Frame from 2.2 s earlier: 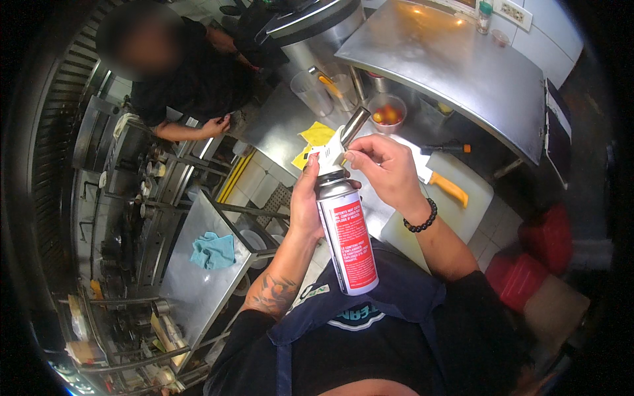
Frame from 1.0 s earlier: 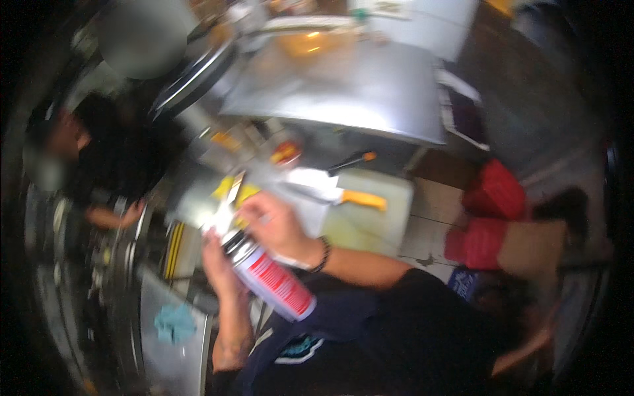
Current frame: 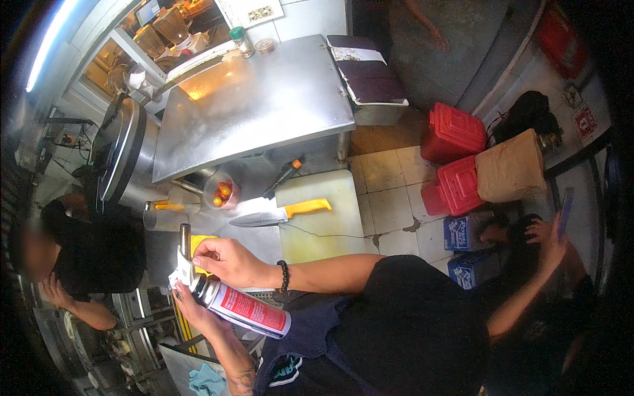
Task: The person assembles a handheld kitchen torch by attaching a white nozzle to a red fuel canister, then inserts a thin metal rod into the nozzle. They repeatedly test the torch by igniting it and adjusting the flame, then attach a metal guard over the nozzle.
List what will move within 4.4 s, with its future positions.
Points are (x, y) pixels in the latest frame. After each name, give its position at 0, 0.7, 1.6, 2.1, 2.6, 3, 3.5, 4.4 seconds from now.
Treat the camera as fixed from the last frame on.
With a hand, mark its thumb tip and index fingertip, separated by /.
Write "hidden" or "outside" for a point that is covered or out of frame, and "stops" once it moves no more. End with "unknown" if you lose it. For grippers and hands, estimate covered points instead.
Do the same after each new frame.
kitchen torch with white nozzle and red fuel canister: (228, 301) (231, 278) (223, 264) (216, 266) (249, 273) (249, 278) (220, 260) (240, 244)
left hand: (177, 284)/(180, 273) (201, 277)/(193, 271) (227, 269)/(210, 263) (215, 263)/(201, 255) (204, 262)/(209, 253) (204, 264)/(214, 252) (222, 256)/(210, 245) (253, 257)/(243, 235)
right hand: (195, 261)/(195, 262) (213, 251)/(211, 251) (224, 251)/(219, 250) (221, 257)/(211, 255) (278, 225)/(266, 208) (311, 214)/(299, 197) (231, 262)/(225, 248) (255, 255)/(258, 256)

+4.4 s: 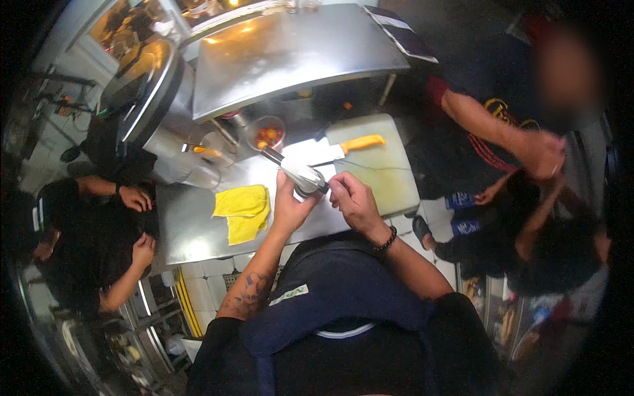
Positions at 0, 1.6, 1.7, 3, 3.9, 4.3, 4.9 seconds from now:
kitchen torch with white nozzle and red fuel canister: (303, 180) (319, 175) (319, 175) (309, 171) (320, 169) (319, 172) (311, 167)
left hand: (318, 193)/(306, 171) (329, 194)/(326, 171) (329, 194)/(327, 170) (325, 189)/(325, 170) (330, 189)/(329, 167) (332, 190)/(331, 170) (325, 185)/(325, 169)
right hand: (334, 182)/(331, 187) (337, 193)/(335, 169) (341, 192)/(334, 165) (316, 183)/(311, 163) (330, 192)/(342, 182) (331, 193)/(340, 184) (331, 130)/(335, 125)

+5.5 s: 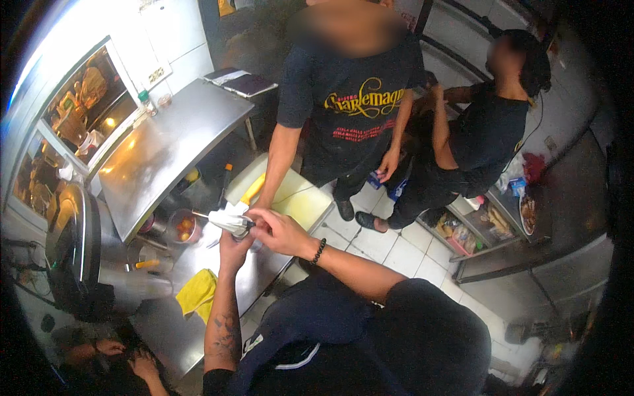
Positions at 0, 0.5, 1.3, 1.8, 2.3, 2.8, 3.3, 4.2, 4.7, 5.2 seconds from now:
kitchen torch with white nozzle and red fuel canister: (235, 226) (237, 226) (239, 228) (245, 225) (240, 228) (237, 214) (383, 78) stops
left hand: (254, 232)/(246, 220) (255, 235)/(250, 224) (262, 236)/(250, 223) (266, 236)/(242, 218) (258, 234)/(238, 222) (249, 224)/(228, 202) (220, 235)/(217, 232) (264, 137)/(265, 138) (338, 105)/(339, 97) (261, 216)/(260, 208)
right hand: (255, 225)/(258, 224) (258, 237)/(263, 230) (256, 228)/(261, 227) (267, 218)/(270, 223) (266, 213)/(264, 207) (245, 185)/(242, 180) (327, 209)/(326, 206) (381, 167)/(364, 166) (359, 204)/(339, 205) (355, 137)/(367, 108)

